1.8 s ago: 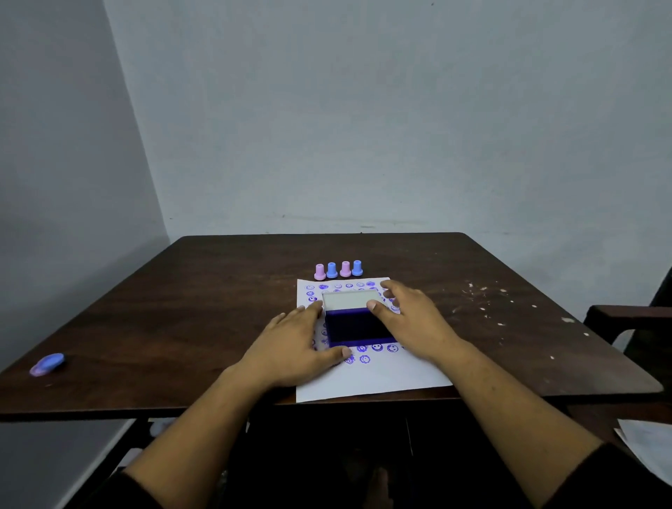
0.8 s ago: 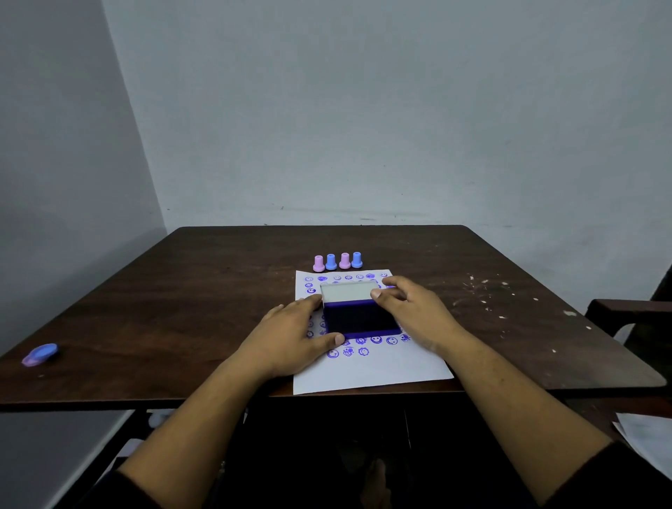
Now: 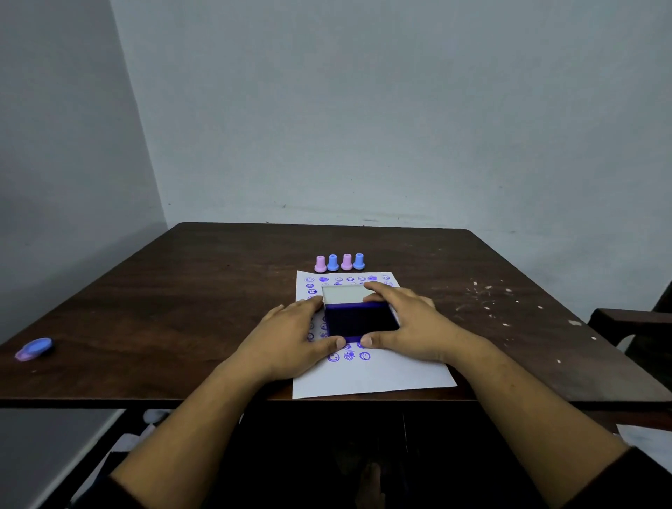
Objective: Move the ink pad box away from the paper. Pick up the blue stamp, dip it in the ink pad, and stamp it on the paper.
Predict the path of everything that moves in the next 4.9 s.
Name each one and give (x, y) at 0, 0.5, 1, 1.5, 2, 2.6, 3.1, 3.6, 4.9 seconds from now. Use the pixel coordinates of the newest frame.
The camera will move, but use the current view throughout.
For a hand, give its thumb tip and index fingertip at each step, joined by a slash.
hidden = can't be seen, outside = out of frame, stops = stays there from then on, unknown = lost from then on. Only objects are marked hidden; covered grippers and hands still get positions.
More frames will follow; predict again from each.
purple ink pad box with open lid: (357, 312) (398, 305) (436, 303) (441, 302) (424, 303) stops
small blue stamp: (359, 261) (359, 261) (359, 261) (359, 261) (359, 261) (356, 261) (364, 256) (432, 296) (427, 309)
left hand: (344, 334)/(323, 293) (344, 335)/(322, 293) (344, 335)/(323, 293) (344, 336)/(323, 294) (344, 336)/(323, 293) (343, 337)/(328, 304) stops
right hand: (362, 339)/(367, 282) (401, 328)/(404, 272) (440, 330)/(438, 277) (447, 330)/(442, 280) (382, 266)/(385, 250) (361, 256)/(356, 249) (367, 255)/(371, 250) (433, 296)/(439, 290) (427, 306)/(430, 305)

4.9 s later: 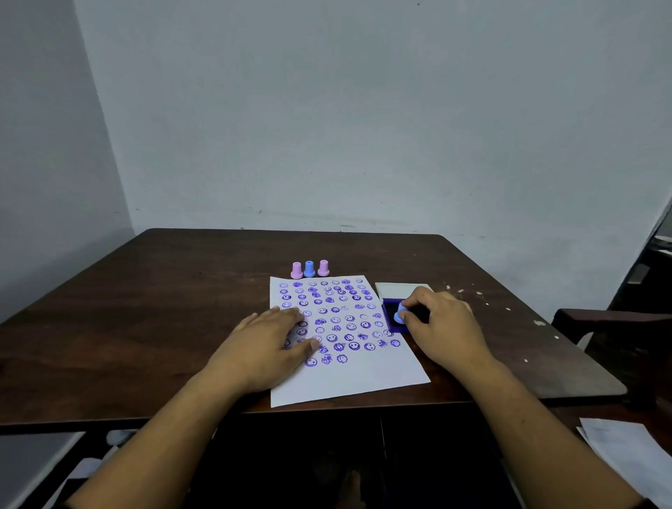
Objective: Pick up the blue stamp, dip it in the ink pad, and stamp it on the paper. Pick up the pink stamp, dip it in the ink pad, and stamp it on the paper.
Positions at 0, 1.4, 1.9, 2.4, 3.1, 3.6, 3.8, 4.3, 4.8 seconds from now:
small blue stamp: (401, 314) (357, 351) (355, 354) (354, 355) (373, 321) (349, 258) (341, 262) (339, 266) (339, 267)
right hand: (402, 311)/(405, 310) (359, 349)/(363, 343) (356, 353)/(359, 348) (355, 351)/(358, 339) (375, 321)/(383, 310) (354, 255)/(353, 240) (346, 258)/(343, 242) (343, 264)/(342, 250) (321, 268)/(321, 254)

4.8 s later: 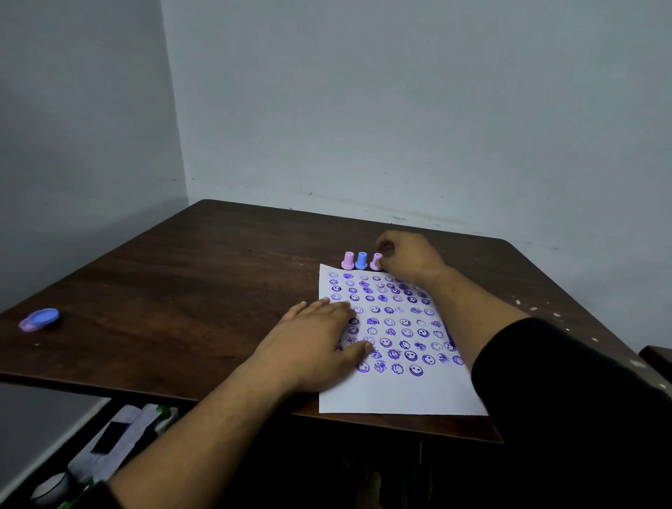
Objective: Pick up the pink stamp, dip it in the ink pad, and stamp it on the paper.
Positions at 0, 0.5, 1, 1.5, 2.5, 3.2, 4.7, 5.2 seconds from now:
small pink stamp: (376, 261) (380, 252) (462, 289) (474, 328) (472, 328) (439, 364) (449, 334) (416, 243)
right hand: (376, 262)/(377, 247) (383, 250)/(383, 248) (467, 286)/(465, 286) (472, 324)/(473, 328) (471, 324)/(473, 324) (438, 364)/(444, 352) (453, 334)/(460, 333) (423, 243)/(423, 240)

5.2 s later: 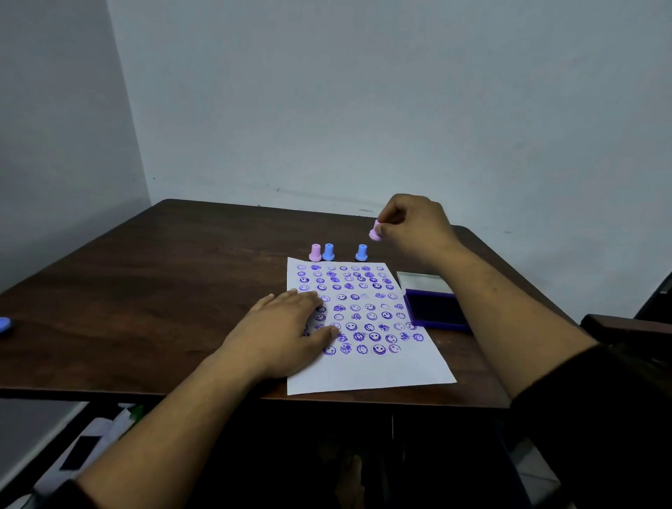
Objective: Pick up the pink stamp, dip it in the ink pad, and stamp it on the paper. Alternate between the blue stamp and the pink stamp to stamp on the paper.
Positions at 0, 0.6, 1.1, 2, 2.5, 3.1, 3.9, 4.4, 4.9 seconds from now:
small pink stamp: (376, 231) (348, 249) stops
small blue stamp: (329, 252) (329, 252) (329, 252) (342, 236) (429, 293) (429, 308) (432, 305) (415, 336) (412, 344)
right hand: (382, 231)/(382, 228) (348, 248)/(348, 229) (344, 253)/(343, 232) (354, 235)/(347, 233) (433, 289)/(436, 288) (434, 303)/(431, 300) (436, 299)/(433, 296) (422, 335)/(419, 328) (421, 341)/(416, 332)

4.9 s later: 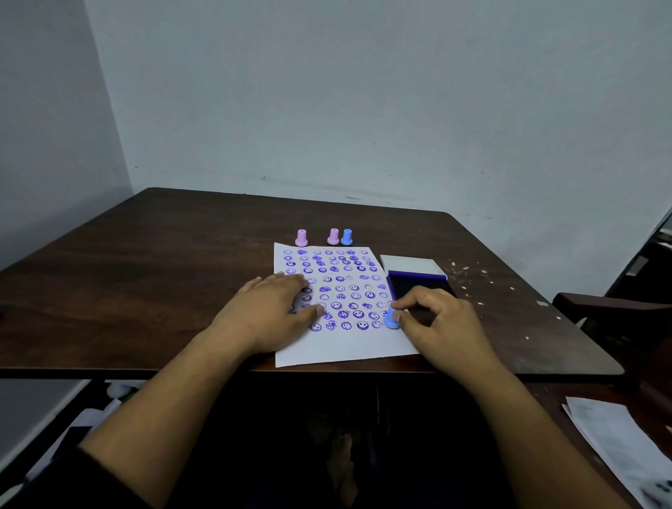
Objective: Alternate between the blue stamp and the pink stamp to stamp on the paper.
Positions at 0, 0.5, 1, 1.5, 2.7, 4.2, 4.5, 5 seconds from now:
small blue stamp: (392, 318) (393, 318) (392, 317) (386, 261) (318, 237) stops
small pink stamp: (301, 238) (301, 238) (301, 238) (301, 238) (301, 238) (425, 280) stops
right hand: (400, 315)/(396, 307) (425, 318)/(396, 309) (396, 313)/(395, 306) (392, 257)/(395, 239) (320, 233)/(319, 220) (425, 275)/(430, 272) stops

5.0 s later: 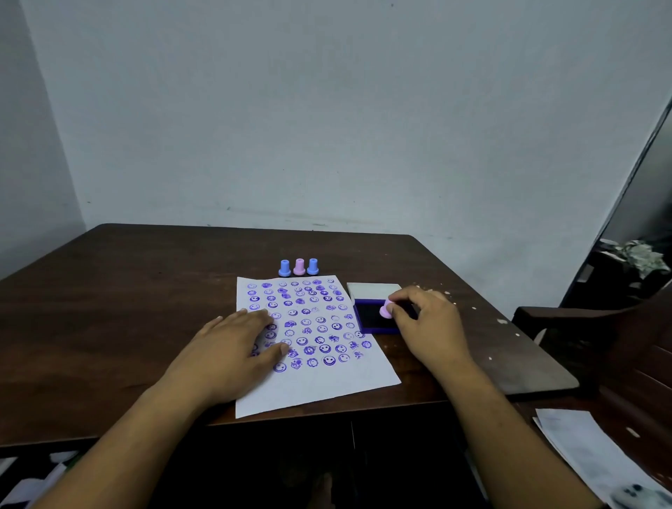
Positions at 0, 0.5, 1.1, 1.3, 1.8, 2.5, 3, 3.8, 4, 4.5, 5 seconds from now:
small pink stamp: (387, 310) (385, 313) (386, 313) (386, 313) (386, 309) (371, 345) (370, 351) (368, 351) (367, 348) (349, 299) (273, 255)
left hand: (285, 343)/(274, 317) (284, 344)/(273, 317) (285, 345)/(274, 315) (284, 345)/(273, 318) (284, 345)/(273, 318) (285, 345)/(273, 316) (284, 345)/(272, 316) (284, 345)/(272, 316) (284, 345)/(272, 315) (272, 349)/(272, 311) (273, 336)/(268, 308)
right hand: (387, 306)/(390, 302) (387, 309)/(387, 311) (402, 314)/(387, 315) (398, 312)/(389, 315) (388, 306)/(388, 299) (375, 344)/(375, 340) (373, 349)/(375, 346) (375, 349)/(376, 349) (374, 347)/(375, 345) (353, 294)/(356, 292) (281, 252)/(278, 250)

